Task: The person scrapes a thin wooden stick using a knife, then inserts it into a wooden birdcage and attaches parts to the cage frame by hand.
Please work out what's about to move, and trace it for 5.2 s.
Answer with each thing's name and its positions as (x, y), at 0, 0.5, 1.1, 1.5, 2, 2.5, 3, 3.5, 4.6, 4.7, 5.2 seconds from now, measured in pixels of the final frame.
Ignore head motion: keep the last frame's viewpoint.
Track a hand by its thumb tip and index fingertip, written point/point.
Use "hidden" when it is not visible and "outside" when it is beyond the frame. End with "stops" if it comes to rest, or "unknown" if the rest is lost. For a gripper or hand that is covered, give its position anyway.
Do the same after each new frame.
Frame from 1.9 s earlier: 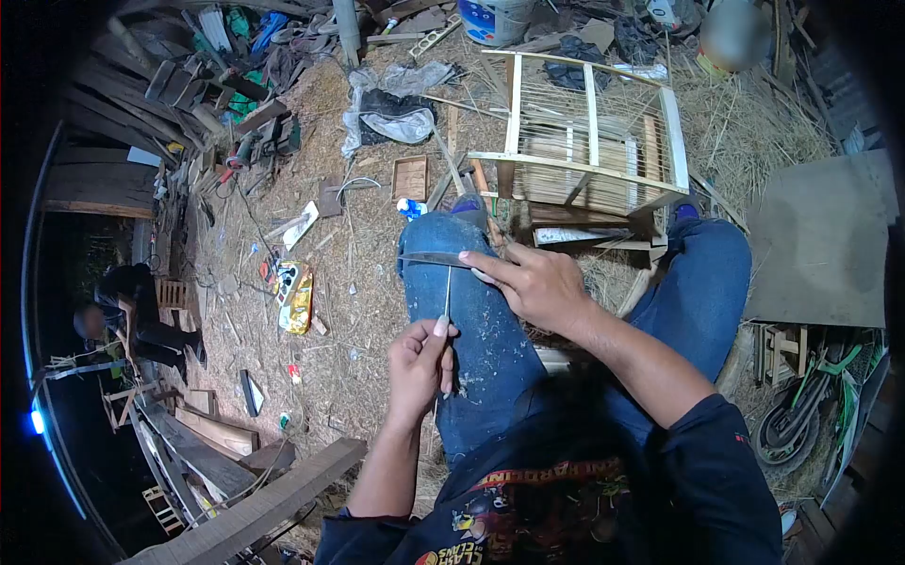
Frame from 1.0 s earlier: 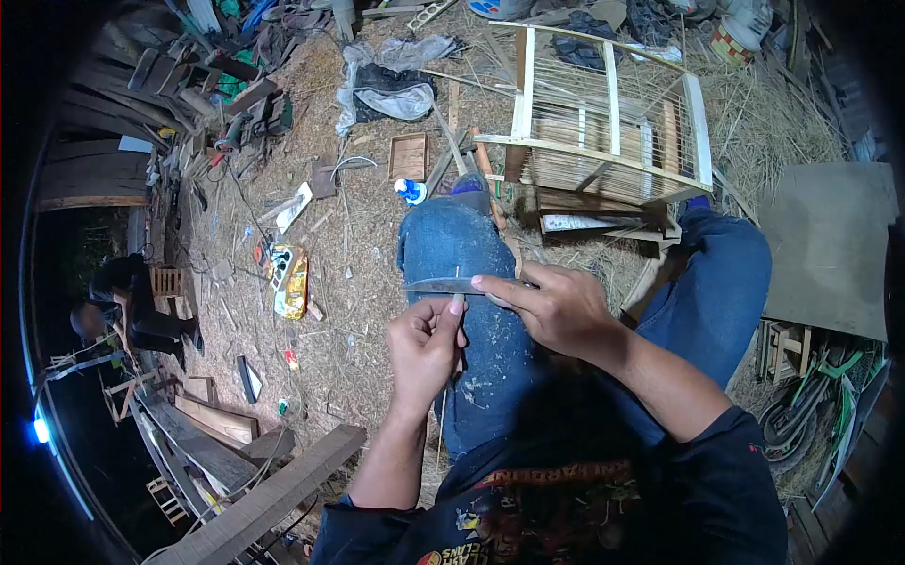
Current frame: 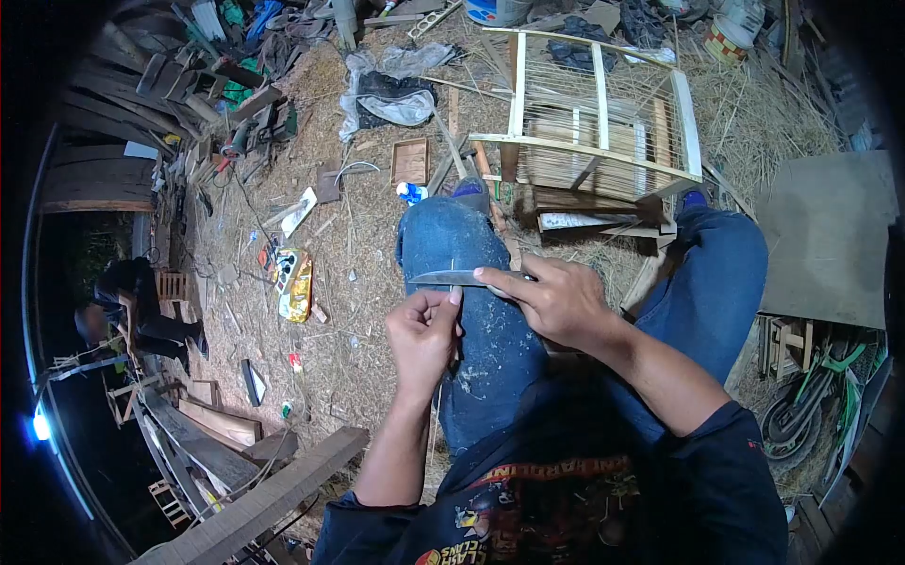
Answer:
right hand: (521, 288)/(481, 275) (522, 288)/(484, 271) (521, 285)/(484, 270) (516, 284)/(485, 268) (514, 295)/(484, 279) (528, 294)/(490, 274) (518, 289)/(499, 269) (513, 290)/(493, 270) (510, 282)/(490, 265) (508, 279)/(491, 268) (512, 291)/(486, 276)

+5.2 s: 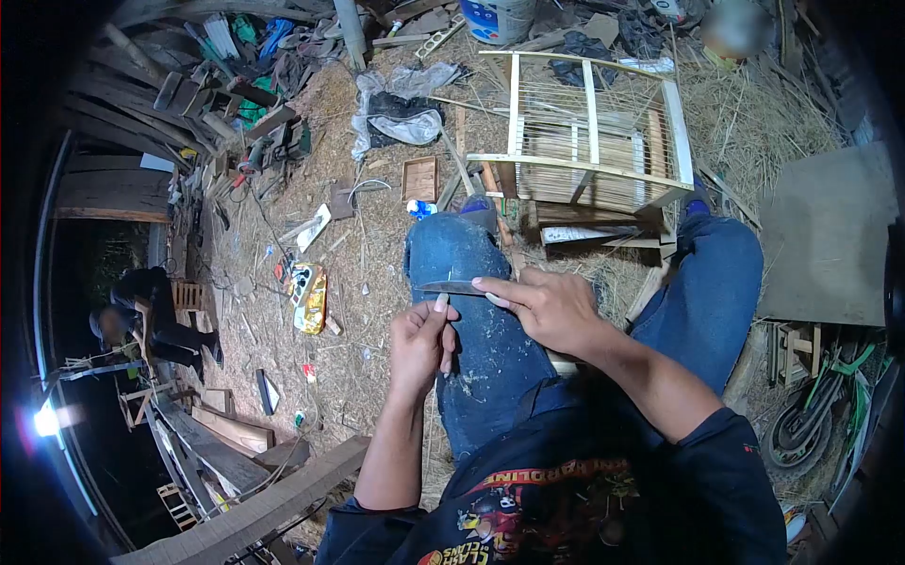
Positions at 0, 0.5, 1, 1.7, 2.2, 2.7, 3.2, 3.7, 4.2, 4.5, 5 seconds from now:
knife with black handle: (478, 288) (474, 285) (480, 283) (473, 282) (479, 277) (480, 286) (480, 284) (550, 249) (682, 227) (695, 227) (624, 236)
thin wooden stick: (434, 373) (435, 379) (437, 377) (436, 366) (446, 372) (448, 368) (448, 377) (501, 344) (627, 268) (638, 255) (613, 262)
left hand: (439, 301)/(455, 316) (439, 299)/(452, 316) (438, 302)/(454, 319) (439, 299)/(453, 318) (448, 302)/(459, 319) (450, 301)/(459, 321) (449, 299)/(460, 320) (519, 270)/(525, 287) (659, 212)/(650, 220) (663, 216)/(654, 224) (637, 223)/(627, 229)
right hand: (506, 300)/(482, 286) (502, 301)/(476, 282) (506, 296)/(482, 273) (504, 299)/(477, 279) (507, 294)/(485, 273) (512, 302)/(485, 283) (511, 299)/(483, 279) (557, 264)/(547, 255) (677, 232)/(671, 232) (690, 221)/(686, 230) (632, 229)/(627, 237)

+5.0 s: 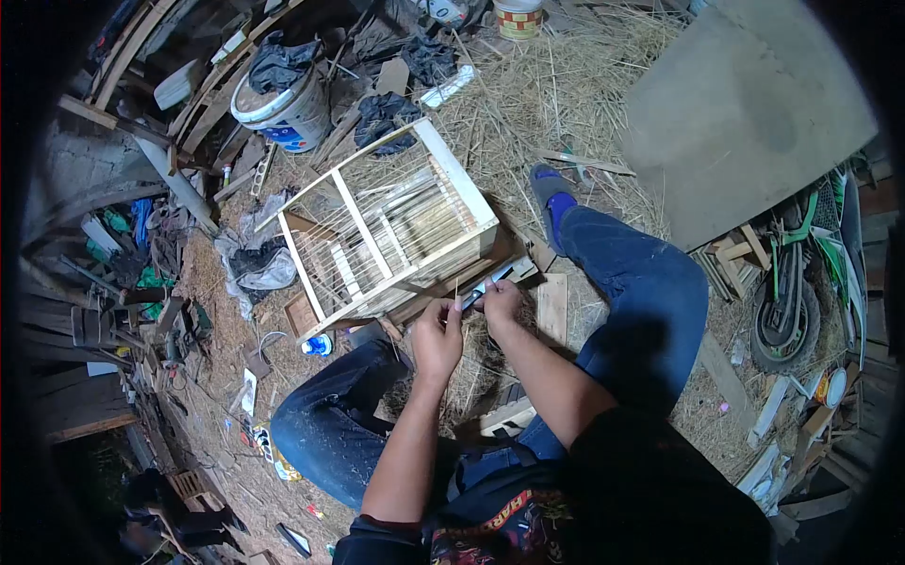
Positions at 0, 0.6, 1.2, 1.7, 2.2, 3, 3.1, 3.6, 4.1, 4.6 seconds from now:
knife with black handle: (478, 292) (473, 288) (449, 293) (402, 303) hidden hidden hidden hidden hidden hidden
thin wooden stick: (452, 350) (445, 350) (410, 314) (366, 187) (390, 157) (408, 155) (409, 157) (397, 161) (402, 125) (394, 75)
left hand: (458, 301)/(454, 309) (453, 305)/(451, 311) (405, 272)/(408, 271) (310, 217)/(319, 226) (279, 225)/(273, 224) (285, 240)/(282, 245) (285, 241)/(282, 246) (293, 235)/(288, 236) (298, 228)/(291, 230) (303, 208)/(305, 200)
right hand: (487, 276)/(486, 287) (474, 288)/(478, 295) (426, 312)/(424, 311) (382, 201)/(389, 196) (388, 151)/(388, 155) (393, 157)/(391, 162) (392, 158)/(393, 163) (400, 154)/(401, 158) (405, 117)/(405, 119) (383, 89)/(390, 90)

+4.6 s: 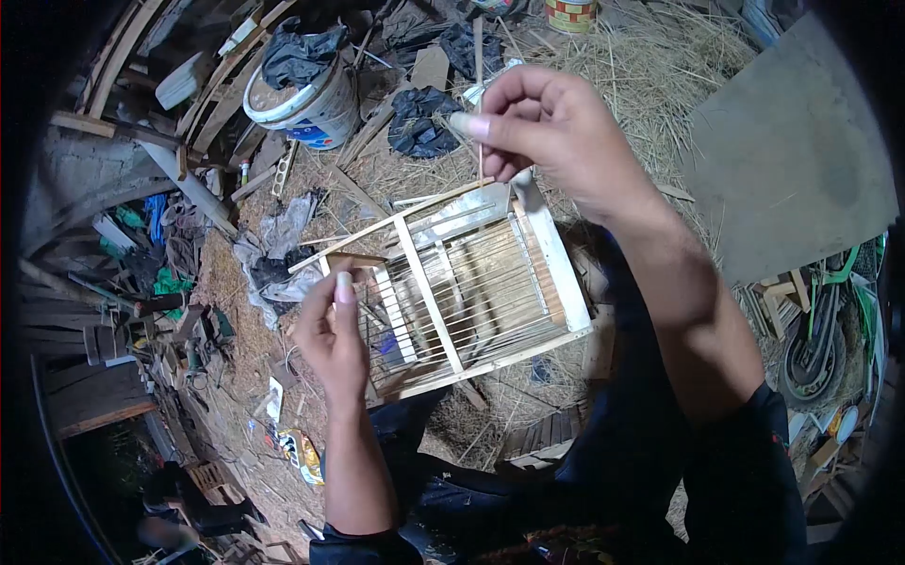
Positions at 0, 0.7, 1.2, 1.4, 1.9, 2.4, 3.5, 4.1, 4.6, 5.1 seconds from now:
thin wooden stick: (479, 113) (441, 258) (479, 219) (506, 209) (516, 205) (517, 204) (518, 207) (520, 208) (522, 198) (514, 203)
left hand: (344, 283)/(344, 265) (384, 289)/(387, 285) (326, 277)/(320, 273) stops
right hand: (464, 138)/(472, 135) (426, 268)/(424, 255) (468, 211)/(456, 216) (476, 213)/(466, 220) (468, 227)/(468, 228) (466, 227)/(468, 229) (467, 228)/(467, 230) (476, 223)/(475, 228) (476, 222)/(473, 227) (470, 224)/(467, 231)

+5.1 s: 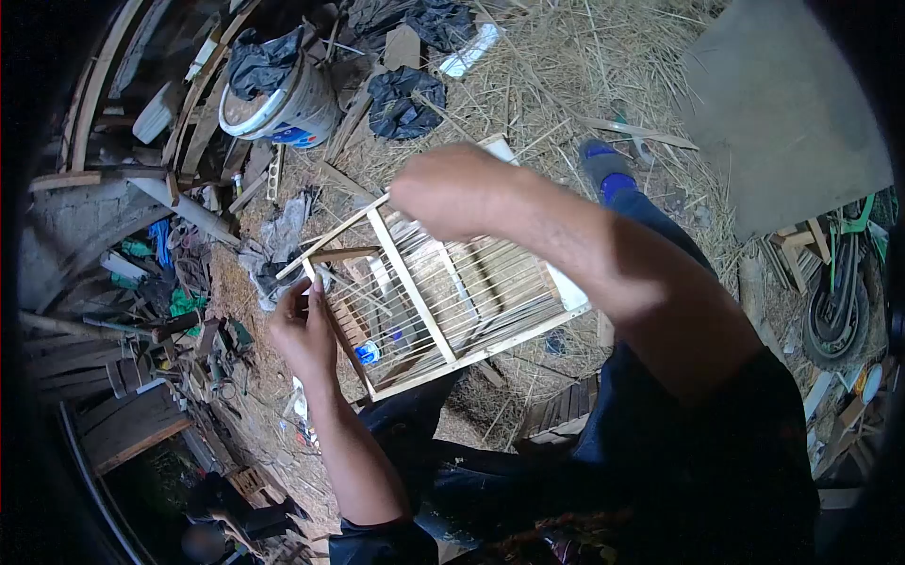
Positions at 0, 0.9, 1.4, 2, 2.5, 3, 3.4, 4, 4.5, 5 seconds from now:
thin wooden stick: (481, 178) (424, 202) (411, 213) (453, 184) (568, 182) (590, 351) (473, 444) (487, 431) (345, 381) (338, 334)
wooden birdcage: (437, 277) (444, 278) (445, 276) (441, 273) (442, 270) (442, 270) (442, 270) (442, 270) (435, 295) (432, 300)
left hand: (314, 283)/(309, 282) (319, 287)/(308, 286) (314, 290)/(307, 287) (313, 289)/(306, 286) (321, 242)/(304, 235) (396, 320)/(384, 281) (466, 430)/(472, 421) (487, 407)/(484, 400) (329, 352)/(333, 356) (328, 253)/(331, 262)
right hand: (436, 208)/(434, 216) (450, 202)/(456, 193) (436, 215)/(437, 213) (459, 180)/(466, 178) (541, 166)/(563, 178) (569, 325)/(575, 323) (476, 435)/(478, 427) (520, 317)/(523, 317) (576, 328)/(575, 314) (565, 282)/(558, 274)

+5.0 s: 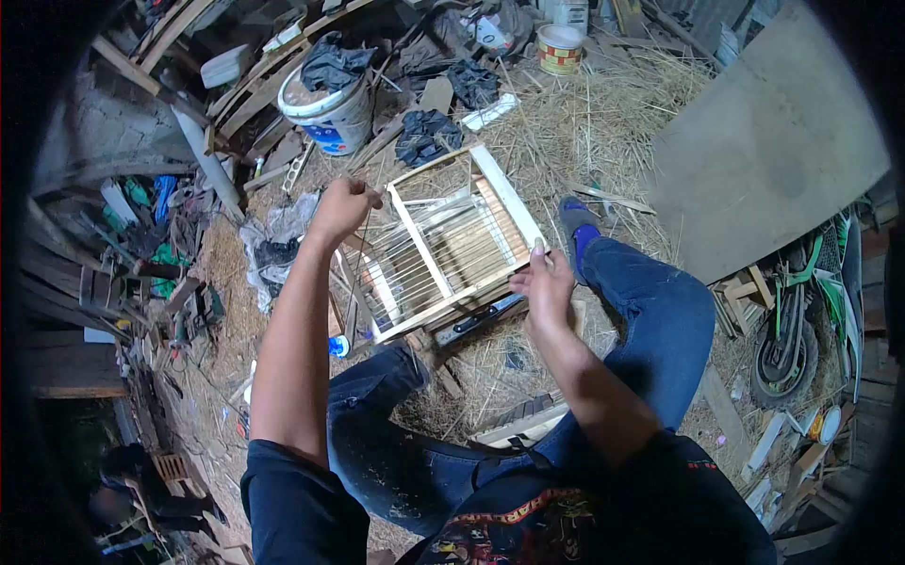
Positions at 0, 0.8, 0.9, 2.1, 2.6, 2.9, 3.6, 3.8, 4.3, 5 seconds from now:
thin wooden stick: (358, 261) (389, 388) (395, 383) (336, 253) stops
wooden birdcage: (441, 250) (449, 282) (445, 282) (454, 291) stops
left hand: (379, 192)/(373, 205) (395, 328)/(402, 347) (401, 327)/(408, 343) (359, 238)/(349, 234) stops
right hand: (541, 242)/(535, 248) (436, 164)/(449, 171) (430, 163)/(444, 169) (392, 238)/(401, 233) (395, 236)/(402, 233) (394, 236)/(403, 233) (390, 236)/(401, 232) (386, 251)/(397, 242) (390, 244)/(401, 243) (390, 243)/(403, 241)

